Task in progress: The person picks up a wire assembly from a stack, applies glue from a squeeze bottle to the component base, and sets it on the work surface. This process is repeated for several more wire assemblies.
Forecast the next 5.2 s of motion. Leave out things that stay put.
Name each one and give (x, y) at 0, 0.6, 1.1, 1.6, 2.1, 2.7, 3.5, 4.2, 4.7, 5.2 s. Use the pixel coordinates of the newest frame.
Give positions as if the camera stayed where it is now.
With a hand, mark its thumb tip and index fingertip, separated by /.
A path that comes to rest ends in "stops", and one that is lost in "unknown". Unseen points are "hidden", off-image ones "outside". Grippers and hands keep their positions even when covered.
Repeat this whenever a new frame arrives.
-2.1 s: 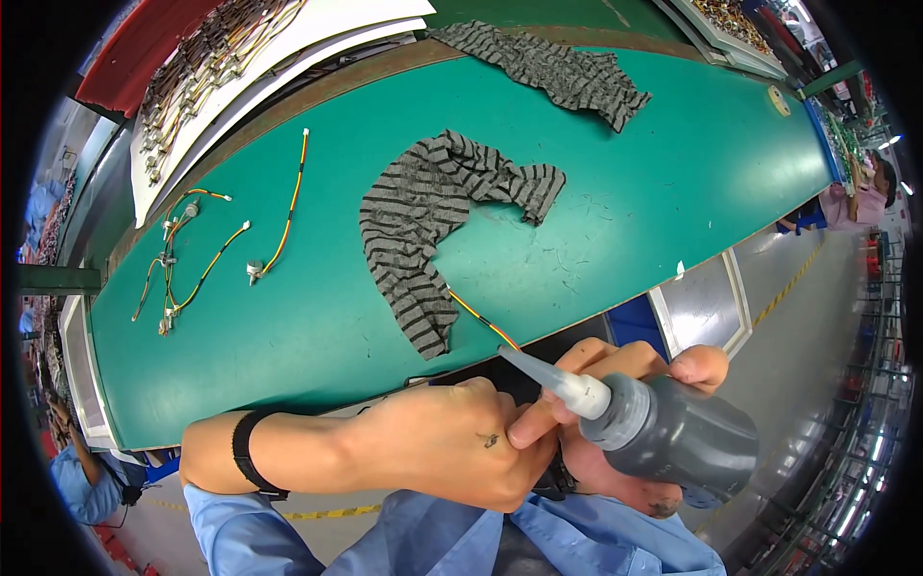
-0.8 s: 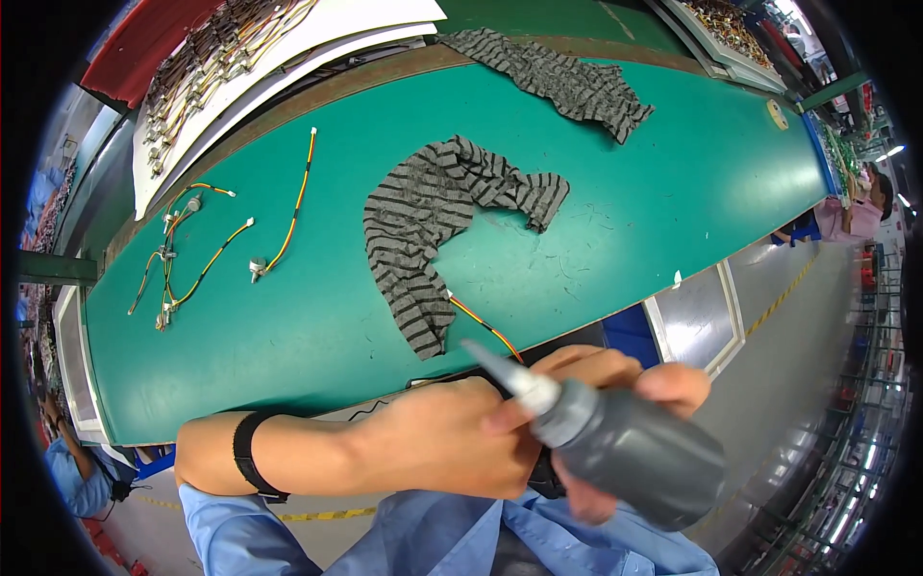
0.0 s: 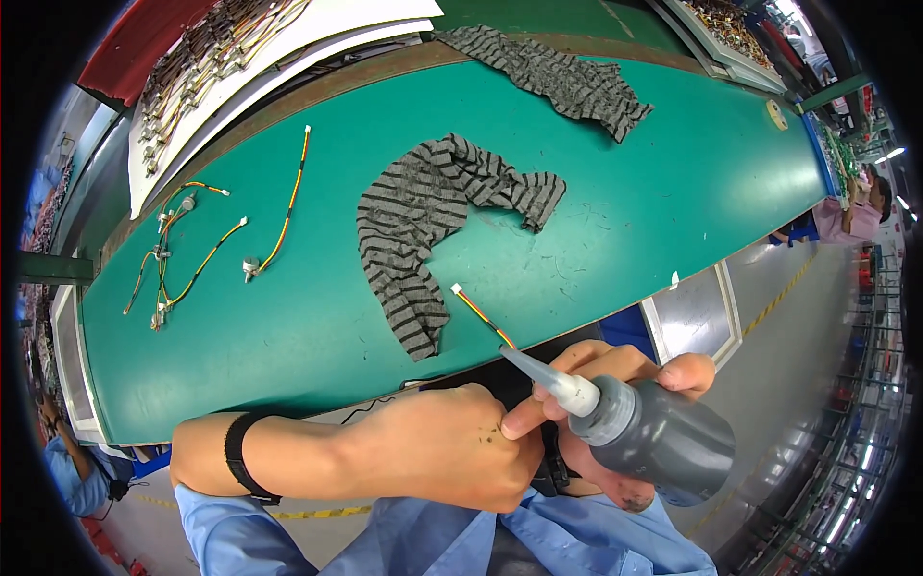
dark squeeze glue bottle: (649, 432) (623, 441) (585, 433) (650, 325) (717, 292) (668, 298) (659, 295) (700, 304) (710, 383) (706, 387)
wire assembly with metal component: (490, 324) (494, 331) (491, 314) (507, 298) (525, 279) (589, 236) (545, 232) (536, 257) (545, 269) (545, 268)
left hand: (485, 441)/(473, 435) (483, 437)/(470, 437) (497, 431)/(478, 432) (511, 451)/(524, 434) (535, 399)/(544, 379) (518, 323)/(534, 294) (528, 342)/(528, 332) (526, 348)/(534, 308) (543, 365)/(551, 328) (546, 373)/(555, 332)
right hand: (620, 507)/(677, 370) (603, 515)/(654, 369) (557, 501)/(603, 365) (645, 387)/(589, 260) (768, 328)/(718, 264) (727, 339)/(646, 233) (675, 340)/(605, 226) (753, 342)/(689, 256) (737, 447)/(704, 339) (735, 445)/(702, 344)

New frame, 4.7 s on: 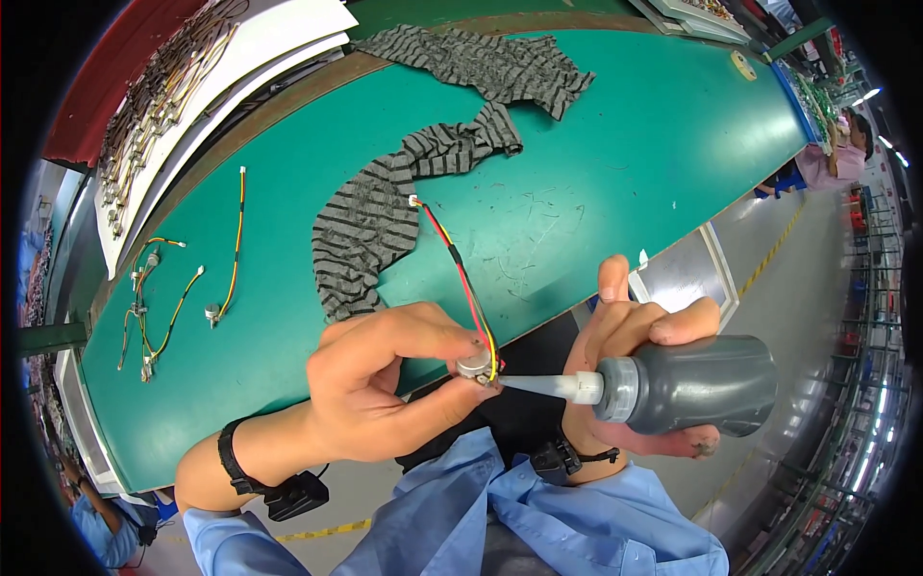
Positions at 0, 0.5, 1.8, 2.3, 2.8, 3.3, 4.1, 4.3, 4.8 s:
right hand: (713, 457)/(665, 335) (709, 456)/(662, 341) (707, 451)/(668, 347) (711, 444)/(667, 338) (713, 444)/(670, 339) (710, 442)/(667, 338) stops

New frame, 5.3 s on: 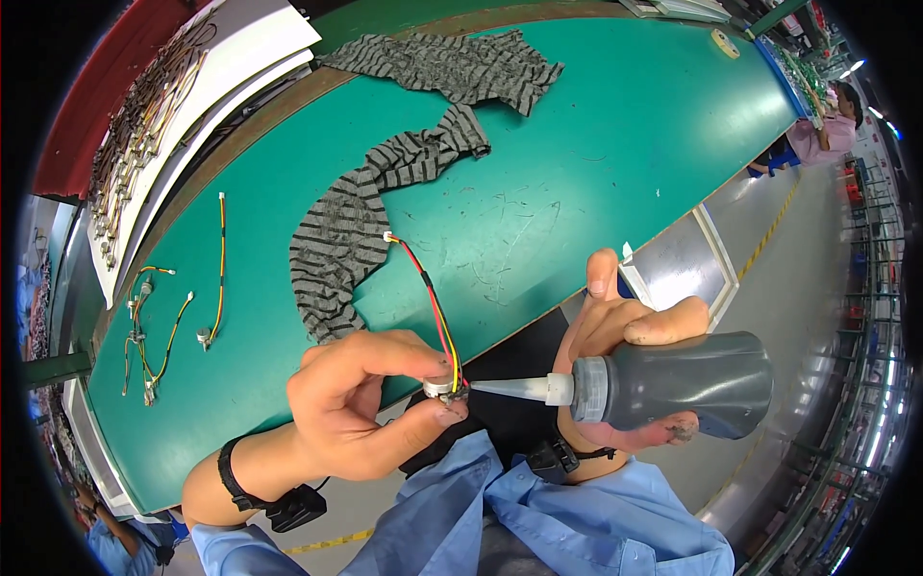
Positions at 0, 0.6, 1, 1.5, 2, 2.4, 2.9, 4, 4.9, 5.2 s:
dark squeeze glue bottle: (659, 386) (689, 321) (557, 179) (453, 199) (679, 363) (681, 448) (672, 440) (670, 448) (674, 434) (687, 397)
wire assembly with metal component: (434, 297) (423, 295) (286, 155) (309, 146) (367, 223) (403, 295) (413, 312) (416, 313) (409, 318) (419, 317)
left hand: (447, 408)/(440, 364) (437, 402)/(424, 358) (300, 192)/(298, 180) (330, 205)/(318, 190) (366, 292)/(360, 249) (412, 403)/(400, 365) (420, 423)/(406, 382) (428, 427)/(416, 386) (426, 432)/(407, 392) (420, 423)/(410, 387)
right hand: (690, 440)/(644, 337) (742, 347)/(679, 263) (499, 188)/(510, 150) (390, 245)/(410, 206) (685, 436)/(653, 254) (697, 530)/(684, 367) (688, 528)/(665, 369) (680, 532)/(660, 383) (683, 514)/(663, 369) (724, 446)/(672, 331)

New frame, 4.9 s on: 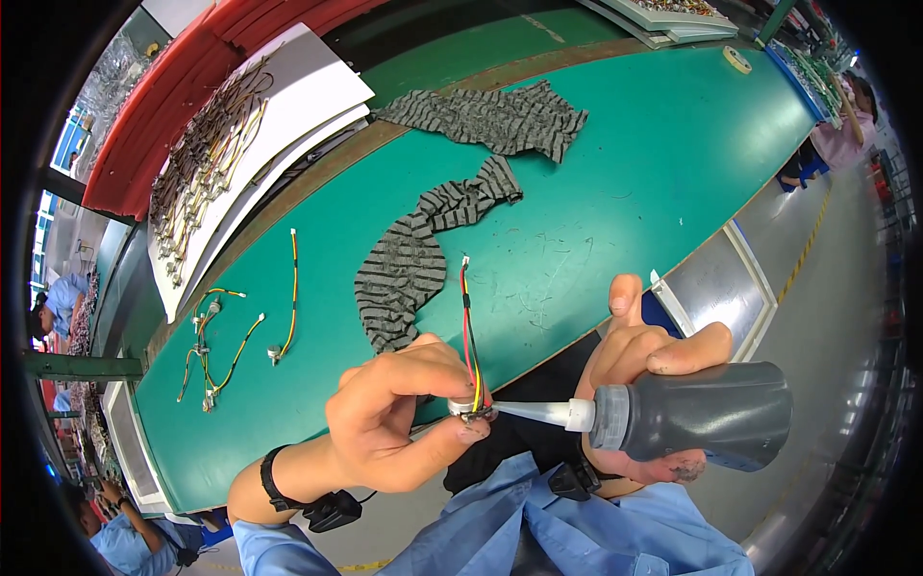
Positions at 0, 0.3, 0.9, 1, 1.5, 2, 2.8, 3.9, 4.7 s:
dark squeeze glue bottle: (678, 416) (691, 388) (665, 360) (651, 369) (648, 394) (642, 390) (606, 182) (572, 304) (626, 235)
wire assembly with metal component: (469, 331) (477, 330) (488, 321) (486, 317) (495, 320) (488, 328) (384, 202) (367, 193) (297, 60)
left hand: (478, 424)/(466, 387) (474, 416)/(469, 383) (463, 407)/(461, 368) (461, 406)/(460, 367) (471, 414)/(467, 375) (469, 414)/(465, 380) (408, 268)/(407, 246) (415, 270)/(408, 251) (250, 95)/(264, 75)
right hand: (689, 486)/(668, 365) (725, 428)/(678, 335) (727, 408)/(648, 300) (707, 417)/(638, 296) (674, 467)/(640, 320) (679, 458)/(635, 320) (535, 174)/(582, 108) (567, 272)/(542, 266) (575, 258)/(600, 187)

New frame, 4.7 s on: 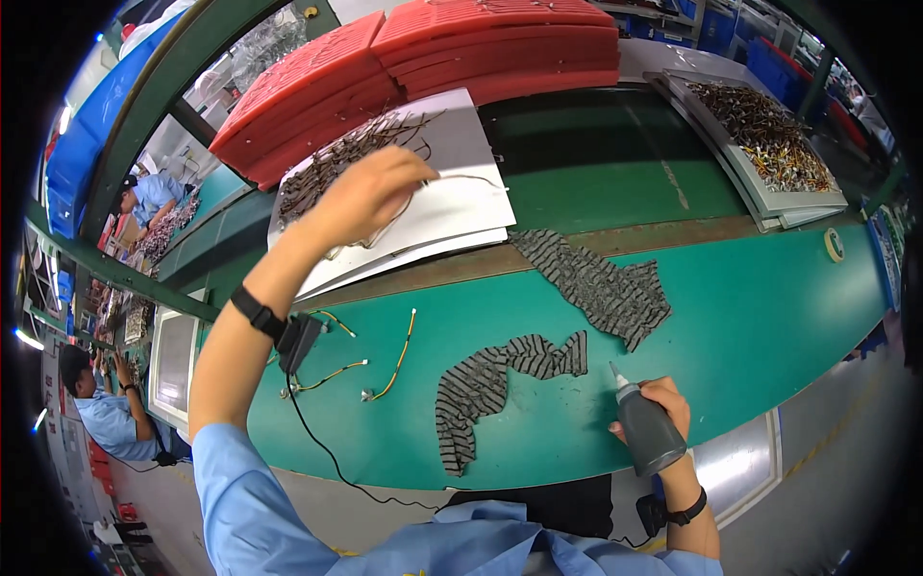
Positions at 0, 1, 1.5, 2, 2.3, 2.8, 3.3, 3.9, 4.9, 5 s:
dark squeeze glue bottle: (648, 428) (706, 401) (657, 452) (594, 491) (583, 444) (649, 443) (566, 433) (539, 423) (602, 451) (608, 447)
wire assembly with metal component: (461, 177) (389, 140) hidden hidden hidden hidden hidden hidden hidden hidden
wire assembly with metal component: (402, 359) (402, 359) (396, 349) (604, 405) (532, 440) (552, 391) (485, 287) (511, 286) (486, 283) (487, 283)
left hand: (411, 187)/(428, 175) (309, 347)/(311, 336) (385, 400)/(388, 382) (530, 442)/(541, 435) (528, 444)/(539, 436) (522, 437)/(536, 420) (474, 329)/(477, 312) (481, 349)/(490, 338) (478, 332)/(480, 319) (479, 336)/(480, 322)
right hand: (608, 426)/(647, 389) (688, 396)/(709, 363) (635, 459)/(658, 406) (562, 507)/(605, 422) (555, 463)/(581, 386) (692, 488)/(640, 424) (525, 440)/(558, 401) (501, 430)/(512, 409) (573, 458)/(577, 430) (599, 459)/(583, 429)

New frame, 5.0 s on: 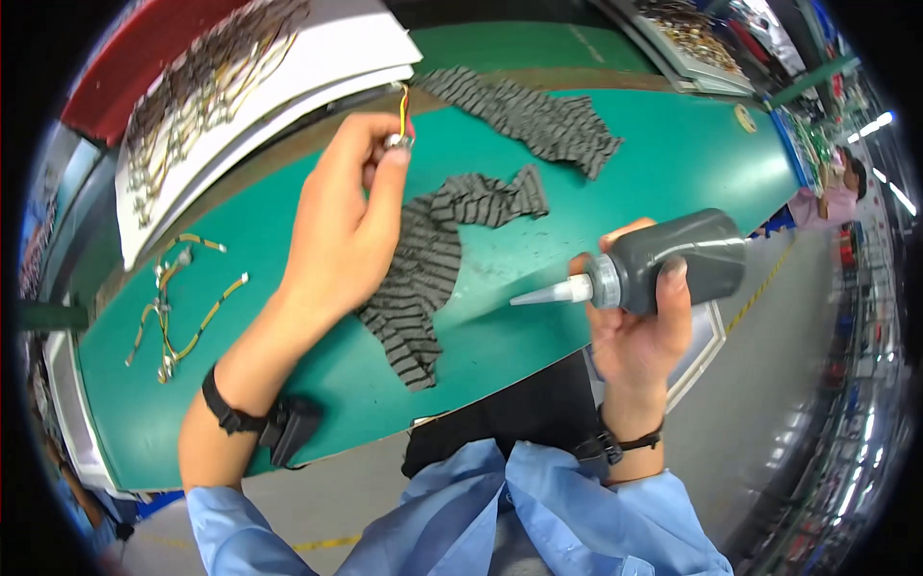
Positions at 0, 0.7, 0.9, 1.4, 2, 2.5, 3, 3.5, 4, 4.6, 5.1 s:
dark squeeze glue bottle: (660, 265) (677, 312) (673, 330) (666, 345) (665, 342) (664, 339) (663, 338) (665, 335) (666, 334) (668, 328) (681, 328)
wire assembly with metal component: (404, 109) (528, 250) (535, 258) (537, 255) (542, 255) (540, 257) (534, 258) (532, 258) (530, 259) (525, 256) (523, 254)
left hand: (409, 168)/(408, 148) (520, 328)/(527, 298) (517, 336)/(527, 314) (511, 341)/(520, 317) (519, 345)/(529, 320) (516, 346)/(523, 322) (511, 351)/(517, 325) (506, 346)/(516, 323) (507, 347)/(516, 322) (503, 348)/(511, 319) (506, 342)/(516, 309)
right hand: (665, 278)/(605, 258) (727, 367)/(662, 274) (705, 412)/(654, 301) (698, 414)/(649, 303) unknown

